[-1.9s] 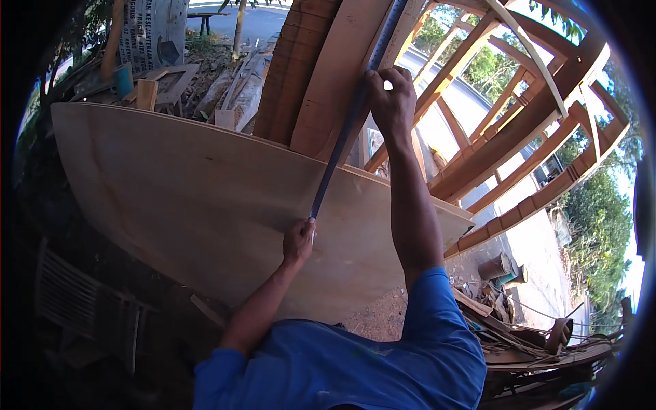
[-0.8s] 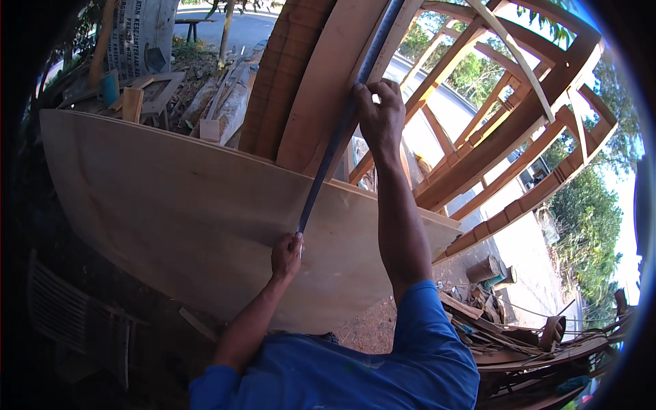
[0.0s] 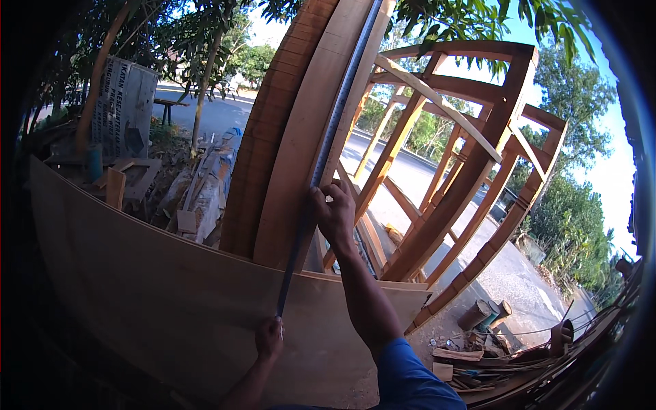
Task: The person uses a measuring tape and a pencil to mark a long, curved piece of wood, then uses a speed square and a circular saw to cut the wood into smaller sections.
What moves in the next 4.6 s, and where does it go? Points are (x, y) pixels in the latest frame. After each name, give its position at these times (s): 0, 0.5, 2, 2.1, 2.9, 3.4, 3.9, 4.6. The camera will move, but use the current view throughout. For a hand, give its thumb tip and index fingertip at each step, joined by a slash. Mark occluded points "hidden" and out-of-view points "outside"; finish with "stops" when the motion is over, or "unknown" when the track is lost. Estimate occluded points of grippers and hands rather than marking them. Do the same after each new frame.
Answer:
tape measure with blue blade: (318, 174) (305, 224) (221, 389) (226, 398) hidden hidden hidden hidden
left hand: (278, 320)/(280, 327) (281, 316)/(283, 325) outside outside outside outside unknown
right hand: (314, 190)/(319, 193) (316, 184)/(325, 188) outside outside unknown

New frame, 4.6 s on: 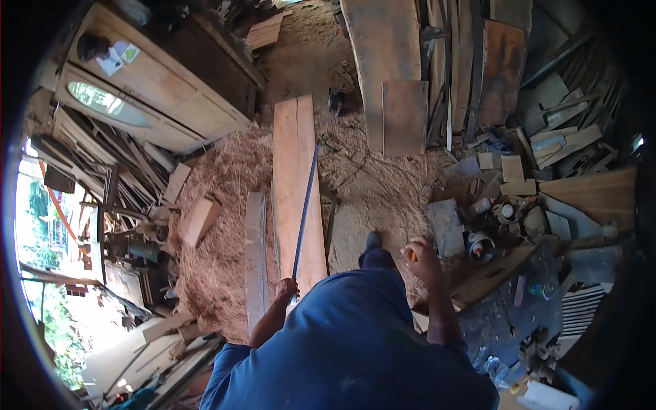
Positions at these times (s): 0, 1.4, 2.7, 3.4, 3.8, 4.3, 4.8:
tape measure with blue blade: (304, 220) (301, 151) (317, 151) (314, 157) (316, 160) (314, 166) (300, 156)
left hand: (293, 276)/(296, 282) (315, 191)/(319, 197) (347, 190)/(350, 194) (340, 199)/(344, 203) (338, 203)/(342, 208) (336, 207)/(339, 210) (325, 199)/(330, 202)
right hand: (402, 248)/(406, 246) (329, 108)/(332, 109) (341, 113)/(345, 112) (343, 121)/(348, 120) (342, 126)/(349, 123) (342, 125)/(346, 125) (327, 135)/(331, 135)

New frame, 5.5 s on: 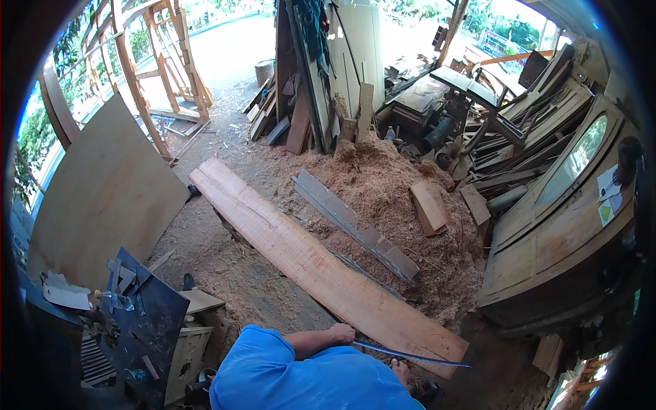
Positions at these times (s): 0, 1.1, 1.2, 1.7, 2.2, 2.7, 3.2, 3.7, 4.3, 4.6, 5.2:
tape measure with blue blade: (398, 355) (400, 371) (399, 367) (394, 360) (364, 347) (365, 328) (356, 323) stops
orange carpenter pencil: hidden (398, 381) (397, 377) (384, 371) (370, 364) (356, 355) (348, 344) (337, 326) (329, 323) (328, 318) (338, 325)
left hand: (350, 340)/(347, 340) (356, 353)/(346, 350) (353, 349)/(343, 347) (353, 344)/(344, 343) (320, 325)/(314, 325) (311, 297)/(309, 297) (304, 288)/(301, 289) stops
right hand: (393, 360)/(392, 366) (400, 370)/(398, 371) (399, 367)/(396, 368) (400, 363)/(399, 365) (390, 384)/(385, 391) (357, 352)/(355, 355) (347, 347)/(348, 346) (337, 332)/(341, 329) (328, 326)/(329, 326) (326, 322)/(328, 325) (332, 332)/(340, 326)

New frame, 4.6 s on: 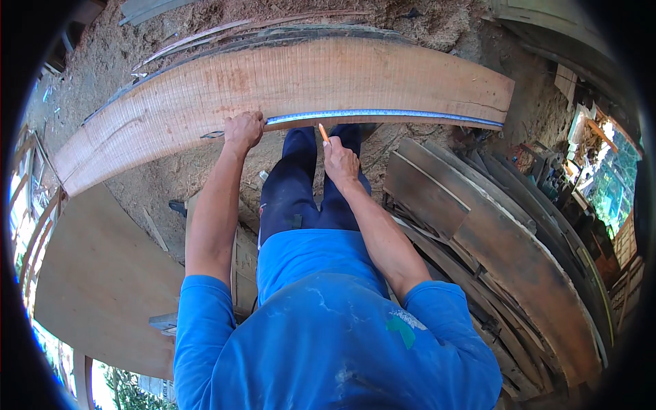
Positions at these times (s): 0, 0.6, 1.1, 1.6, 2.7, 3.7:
tape measure with blue blade: (361, 113) (369, 112) (373, 112) (371, 113) (374, 98) (379, 160)
orange carpenter pencil: (324, 134) (345, 134) (362, 127) (358, 126) (357, 126) (405, 153)
left hand: (265, 120)/(258, 121) (265, 120)/(258, 121) (263, 120)/(254, 121) (262, 120)/(253, 121) (258, 98)/(248, 102) (305, 189)/(304, 185)
right hand: (327, 145)/(332, 143) (345, 151)/(349, 134) (363, 144)/(368, 128) (357, 143)/(364, 128) (354, 141)/(361, 127) (403, 160)/(402, 154)

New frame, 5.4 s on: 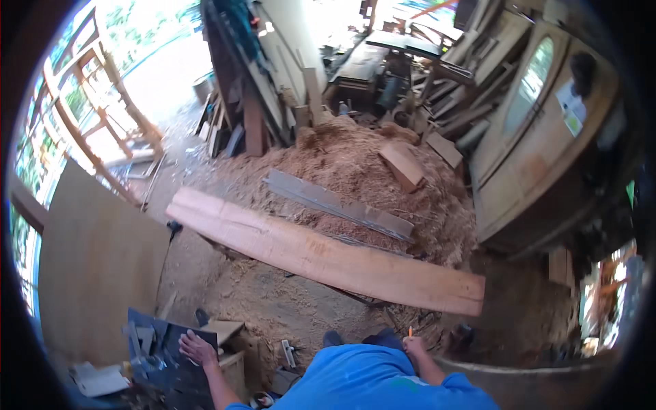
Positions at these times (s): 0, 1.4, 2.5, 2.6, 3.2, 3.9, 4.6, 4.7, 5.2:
tape measure with blue blade: hidden hidden (255, 329) (255, 329) (214, 324) (391, 298) (386, 288) (381, 285) (347, 280)
orange carpenter pencil: (411, 332) hidden (441, 339) (436, 341) (420, 330) (396, 314) (439, 317) (442, 315) (447, 316)
long curved wooden plank: (318, 256) (399, 291) (340, 299) stops
left hand: (199, 335)/(192, 329) (416, 310)/(410, 310) (340, 326)/(336, 325) (316, 332)/(312, 331) (216, 335)/(201, 330) (361, 322)/(361, 312) (300, 280)/(288, 280) (302, 280)/(290, 279) (281, 275)/(268, 272)
right hand: (405, 340)/(404, 346) (463, 315)/(455, 319) (439, 333)/(437, 331) (435, 336)/(432, 333) (340, 321)/(335, 318) (387, 318)/(387, 318) (431, 314)/(431, 314) (430, 314)/(430, 314) (436, 316)/(436, 316)

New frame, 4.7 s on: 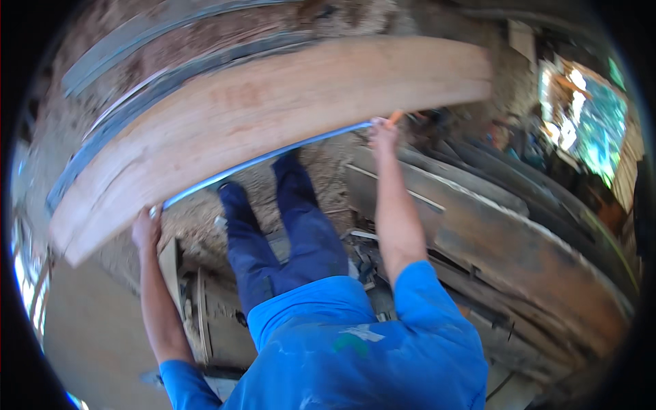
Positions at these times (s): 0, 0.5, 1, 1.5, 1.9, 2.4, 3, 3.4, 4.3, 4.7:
tape measure with blue blade: (256, 161) (196, 188) (188, 191) (161, 205) (144, 219) (132, 234) (120, 243) (130, 242) (98, 285) (79, 259)
orange carpenter pencil: (394, 119) (400, 115) (409, 111) (329, 120) (164, 212) (159, 205) (163, 205) (174, 184) (146, 124) (152, 132)
left hand: (159, 206)/(149, 214) (139, 220)/(129, 228) (136, 218)/(127, 227) (136, 214)/(130, 223) (137, 213)/(130, 221) (137, 213)/(132, 220) (140, 216)/(136, 221) (139, 217)/(133, 221) (110, 261)/(108, 255) (88, 248)/(89, 240)
right hand: (371, 120)/(372, 119) (383, 117)/(383, 116) (391, 115)/(391, 113) (322, 133)/(327, 119) (164, 212)/(155, 211) (154, 210)/(150, 205) (155, 208)/(153, 204) (158, 180)/(155, 172) (144, 131)/(138, 117) (150, 136)/(143, 129)

